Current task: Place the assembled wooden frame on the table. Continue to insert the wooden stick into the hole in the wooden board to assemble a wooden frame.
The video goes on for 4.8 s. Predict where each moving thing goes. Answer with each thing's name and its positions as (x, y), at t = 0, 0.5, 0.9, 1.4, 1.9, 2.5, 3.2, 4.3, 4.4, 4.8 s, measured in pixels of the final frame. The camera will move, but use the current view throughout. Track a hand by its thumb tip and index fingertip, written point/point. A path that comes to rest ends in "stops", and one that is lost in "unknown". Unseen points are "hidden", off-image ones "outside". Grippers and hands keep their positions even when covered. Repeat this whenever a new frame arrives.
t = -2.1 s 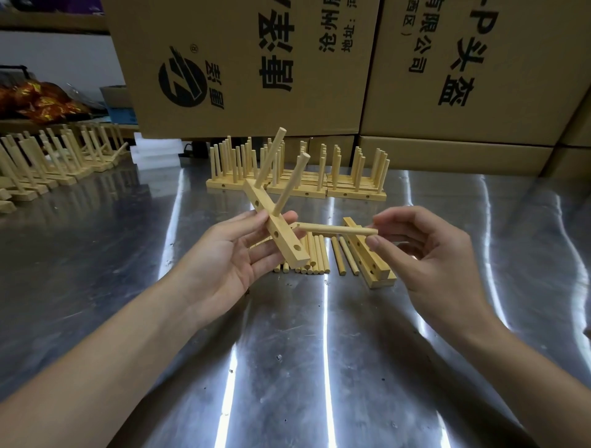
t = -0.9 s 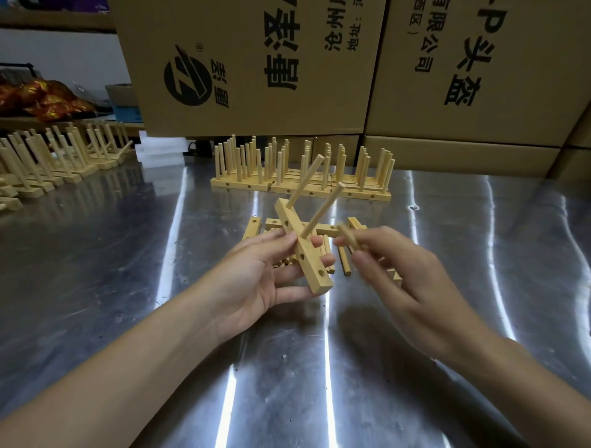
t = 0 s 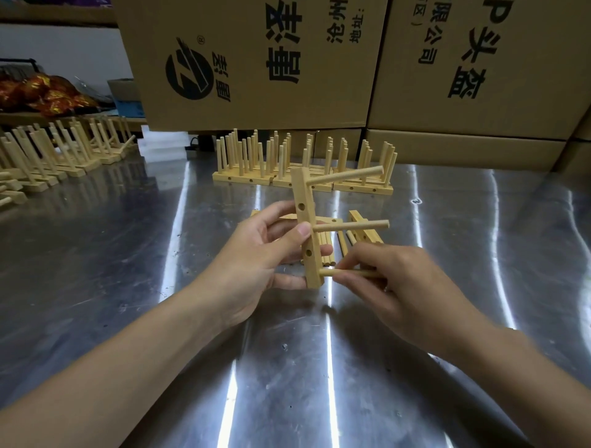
wooden board with two pegs: (307, 228) (310, 224) (312, 214) (326, 209) (305, 218) (370, 182) (363, 192) stops
wooden stick: (353, 272) (327, 271) (327, 265) (332, 264) (369, 220) (413, 152) (391, 169) stops
wooden board with holes: (249, 218) (249, 218) (249, 218) (249, 218) (249, 218) (249, 218) (249, 218) (248, 230) (248, 232) (237, 234)
left hand: (305, 232)/(308, 211) (306, 228)/(311, 203) (310, 223)/(314, 193) (329, 229)/(332, 193) (306, 218)/(299, 201) (335, 260)/(332, 232) (329, 255)/(338, 251) (265, 243)/(257, 223) (267, 250)/(253, 220) (259, 261)/(242, 224)
right hand: (338, 276)/(344, 281) (332, 266)/(360, 299) (336, 257)/(358, 298) (337, 252)/(354, 290) (363, 231)/(358, 233) (401, 158)/(404, 180) (384, 174)/(389, 181) (349, 265)/(358, 256) (353, 263)/(359, 256) (355, 270)/(363, 264)

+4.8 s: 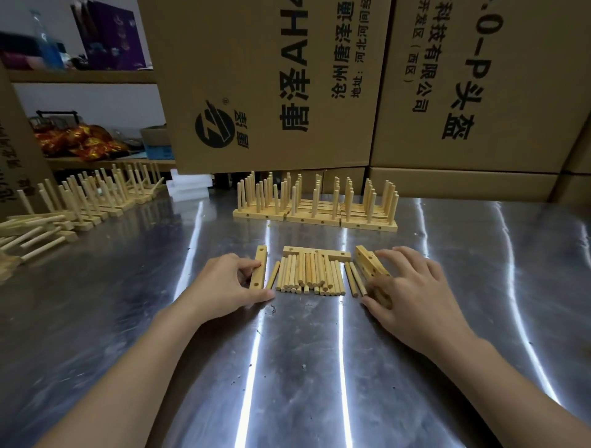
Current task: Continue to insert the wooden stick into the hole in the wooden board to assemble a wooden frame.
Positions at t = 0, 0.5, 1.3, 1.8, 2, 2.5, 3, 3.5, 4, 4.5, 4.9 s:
wooden board with holes: (259, 268) (237, 244) (336, 345) (353, 366) stops
wooden stick: (357, 278) (360, 272) (364, 266) (354, 269) (354, 268) (352, 272) (338, 280) (347, 293) (340, 296) stops
left hand: (278, 291)/(261, 258) (230, 236)/(224, 222) (324, 303)/(325, 288) (343, 300)/(348, 300) (342, 300)/(343, 297) (343, 305)/(336, 304) (332, 284)/(332, 273) (348, 332)/(338, 317) (347, 330)/(335, 318) (347, 332)/(336, 319) (347, 334)/(344, 320)
right hand: (362, 299)/(369, 293) (370, 278)/(375, 274) (385, 247)/(379, 238) (376, 254)/(370, 236) (377, 253)/(370, 236) (368, 261)/(359, 250) (340, 297)/(340, 292) (342, 304)/(334, 306) (333, 302)/(331, 291) (327, 290)/(344, 289) (330, 298)/(336, 294)

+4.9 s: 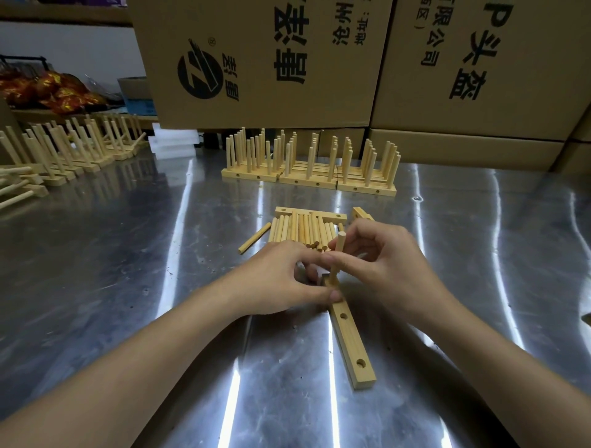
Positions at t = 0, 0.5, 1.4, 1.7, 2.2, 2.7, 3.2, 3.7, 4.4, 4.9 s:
wooden board with holes: (348, 329) (318, 289) (320, 286) (320, 286) (320, 286) (321, 286) (321, 288) (322, 288) (321, 281) (321, 279)
wooden stick: (337, 257) (279, 247) stops
wooden stick: (348, 239) (348, 239) (332, 209) (333, 206) (341, 227) (328, 255) (324, 258) (323, 256) (325, 251) (326, 250)
left hand: (342, 294)/(340, 280) (301, 273)/(277, 266) (302, 217)/(301, 204) (299, 216)/(303, 200) (313, 240)/(318, 214) (295, 283)/(297, 272) (296, 283)/(297, 274) (291, 286)/(291, 279) (293, 286)/(291, 274) (292, 285)/(292, 272)
right hand: (325, 255)/(332, 252) (346, 252)/(356, 246) (365, 220)/(366, 209) (367, 217)/(372, 199) (368, 206)/(353, 209) (331, 244)/(323, 249) (319, 252)/(321, 253) (309, 256)/(324, 254) (313, 255)/(318, 243) (316, 248)/(326, 242)

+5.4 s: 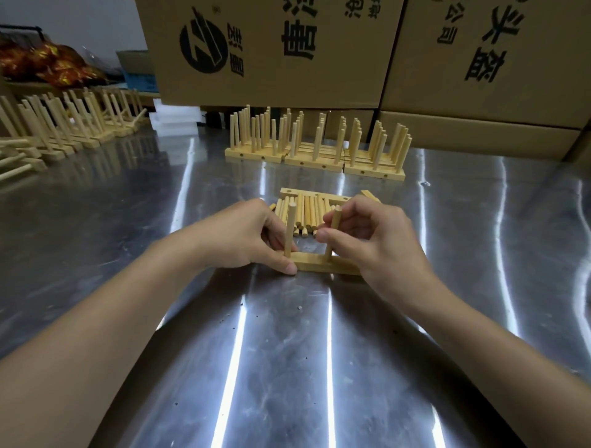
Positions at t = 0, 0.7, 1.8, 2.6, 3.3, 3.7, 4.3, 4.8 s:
wooden board with holes: (327, 263) (322, 262) (331, 261) (297, 202) (308, 199) (321, 183) (342, 173) (337, 195)
wooden stick: (290, 229) (290, 229) (290, 229) (290, 143) (336, 146) (366, 137) (396, 142) (385, 155)
wooden stick: (332, 234) (337, 228) (334, 234) (317, 177) (349, 193) (364, 188) (383, 191) (380, 200)
wooden stick: hidden (261, 217) (383, 188) (361, 229) (357, 240) (359, 236) (347, 233) (340, 247)
left hand: (298, 270)/(298, 257) (256, 206)/(252, 202) (305, 237)/(299, 206) (277, 176)/(288, 173) (297, 175)/(305, 149) (313, 198)/(322, 176) (330, 221)/(334, 199) (333, 235)/(329, 213)
right hand: (318, 235)/(327, 228) (316, 238)/(336, 233) (394, 181)/(380, 179) (356, 228)/(360, 227) (340, 245)/(345, 238) (342, 233)/(343, 240) (351, 224)/(348, 253) (347, 241)/(359, 261)

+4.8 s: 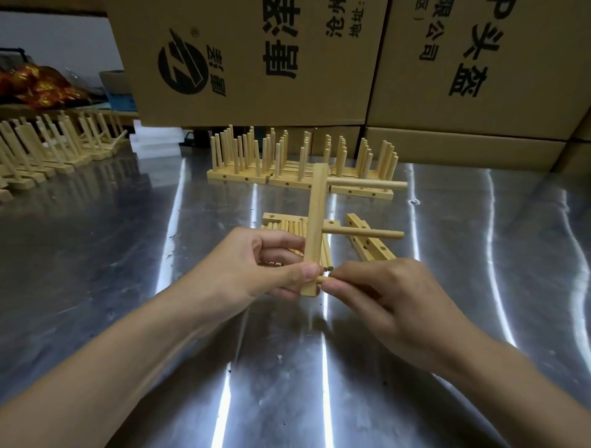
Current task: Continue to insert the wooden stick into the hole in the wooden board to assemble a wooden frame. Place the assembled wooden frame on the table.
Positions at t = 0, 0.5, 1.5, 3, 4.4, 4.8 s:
wooden board with holes: (315, 229) (306, 233) (284, 251) (279, 239) (239, 181) (239, 181)
wooden stick: (367, 183) (354, 206) (322, 202) (261, 201) (216, 155) (216, 155)
wooden stick: (363, 232) (351, 239) (328, 242) (297, 224) (238, 159) (238, 159)
wooden stick: (324, 280) (323, 288) (322, 305) (331, 255) (260, 162) (260, 162)
wooden board with holes: (371, 237) (371, 237) (371, 237) (371, 237) (375, 240) (312, 264)
left hand: (313, 273)/(310, 245) (299, 205)/(329, 245) (289, 218)/(304, 248) (276, 225)/(253, 180) (220, 169)/(217, 164) (238, 218)/(254, 219)
right hand: (328, 280)/(342, 300) (310, 273)/(316, 299) (304, 292)/(314, 303) (375, 224)/(377, 217) (369, 252)/(402, 261) (345, 270)/(346, 272)

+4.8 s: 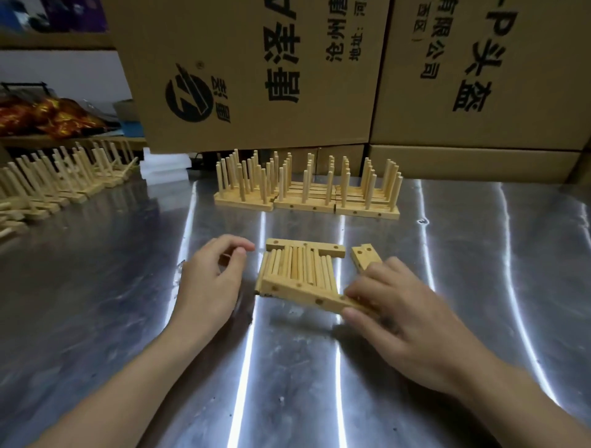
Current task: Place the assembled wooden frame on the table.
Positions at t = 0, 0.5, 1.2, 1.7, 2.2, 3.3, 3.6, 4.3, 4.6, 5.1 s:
wooden board with holes: (314, 297) (305, 328) (307, 337) stops
wooden stick: hidden hidden (330, 281) (330, 281) (340, 276) (357, 279) (366, 265) (321, 271) (320, 272) (314, 306)
left hand: (239, 249)/(255, 250) (291, 324)/(275, 320) (255, 255)/(260, 262) (266, 275)/(272, 257) (254, 287)/(267, 263) (240, 271)/(259, 265) (215, 258)/(241, 249) (278, 272)/(283, 260) (284, 280)/(289, 264) (295, 275)/(308, 261)
right hand: (347, 306)/(349, 306) (343, 332)/(346, 320) (367, 296)/(359, 303) (354, 291)/(343, 278) (350, 303)/(334, 287) (373, 287)/(378, 296) (391, 265)/(392, 269) (350, 284)/(361, 262) (348, 288)/(355, 264) (319, 308)/(315, 300)

